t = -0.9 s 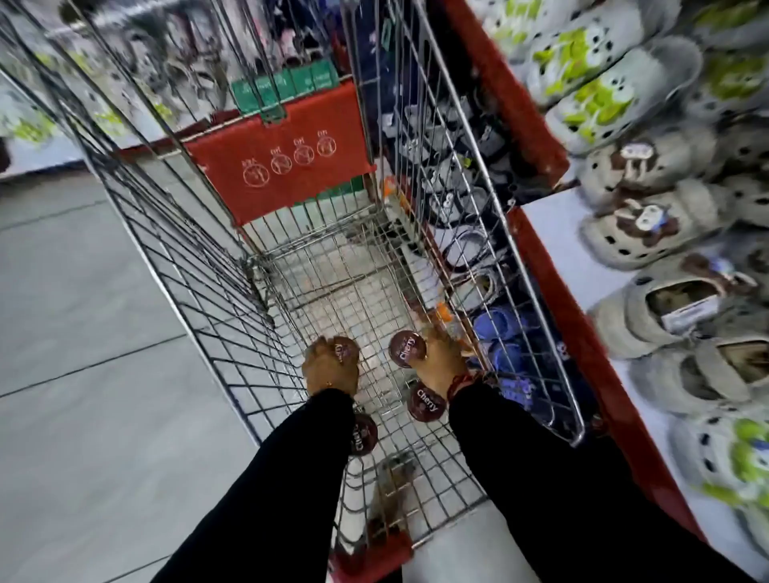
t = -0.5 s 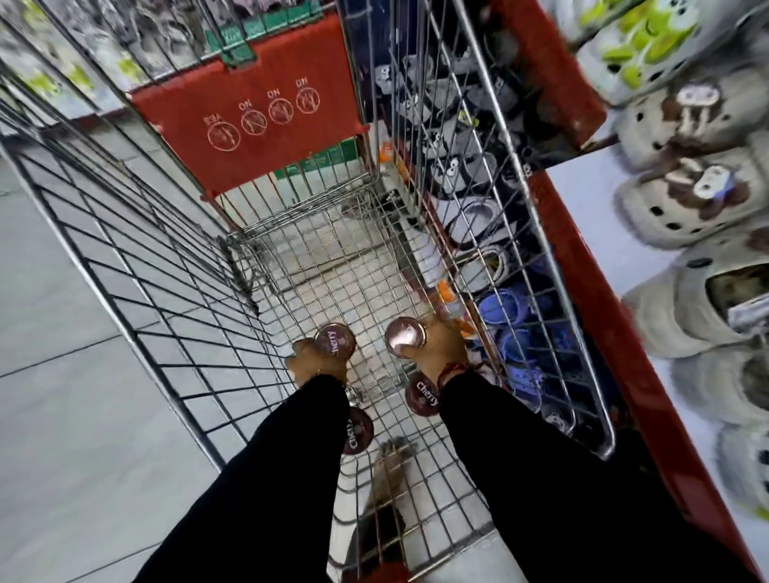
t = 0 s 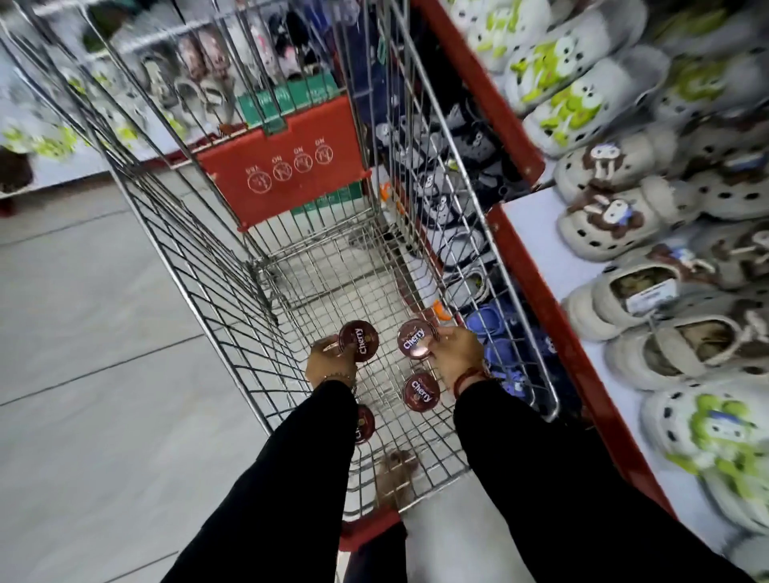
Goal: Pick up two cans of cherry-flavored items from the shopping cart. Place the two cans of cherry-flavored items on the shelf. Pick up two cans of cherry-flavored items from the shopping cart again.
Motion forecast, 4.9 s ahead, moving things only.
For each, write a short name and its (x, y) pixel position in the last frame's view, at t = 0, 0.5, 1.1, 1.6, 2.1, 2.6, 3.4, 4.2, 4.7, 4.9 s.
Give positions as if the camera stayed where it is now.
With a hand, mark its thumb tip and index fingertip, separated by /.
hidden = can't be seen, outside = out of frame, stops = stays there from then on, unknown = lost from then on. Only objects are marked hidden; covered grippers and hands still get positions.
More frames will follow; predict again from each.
round maroon Cherry tin: (358, 340) (412, 374) hidden hidden hidden hidden hidden hidden hidden hidden
round maroon Cherry tin: (416, 339) (516, 360) hidden hidden hidden hidden hidden hidden hidden hidden
left hand: (354, 345)/(343, 343) (402, 400)/(374, 374) unknown
right hand: (422, 345)/(430, 338) (544, 394)/(547, 379) unknown

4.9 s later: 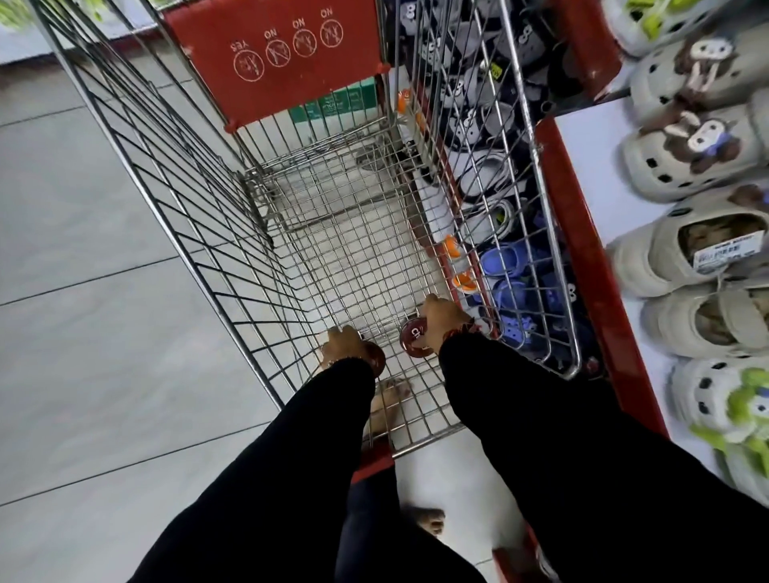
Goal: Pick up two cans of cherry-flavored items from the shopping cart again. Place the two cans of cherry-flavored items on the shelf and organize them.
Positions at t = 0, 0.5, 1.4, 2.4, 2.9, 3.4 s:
round maroon Cherry tin: (370, 358) (374, 339) outside hidden hidden hidden
round maroon Cherry tin: (417, 335) (430, 321) hidden hidden hidden hidden
left hand: (365, 352)/(349, 342) (357, 329)/(342, 328) outside unknown
right hand: (414, 349)/(429, 313) (442, 318)/(456, 305) outside unknown

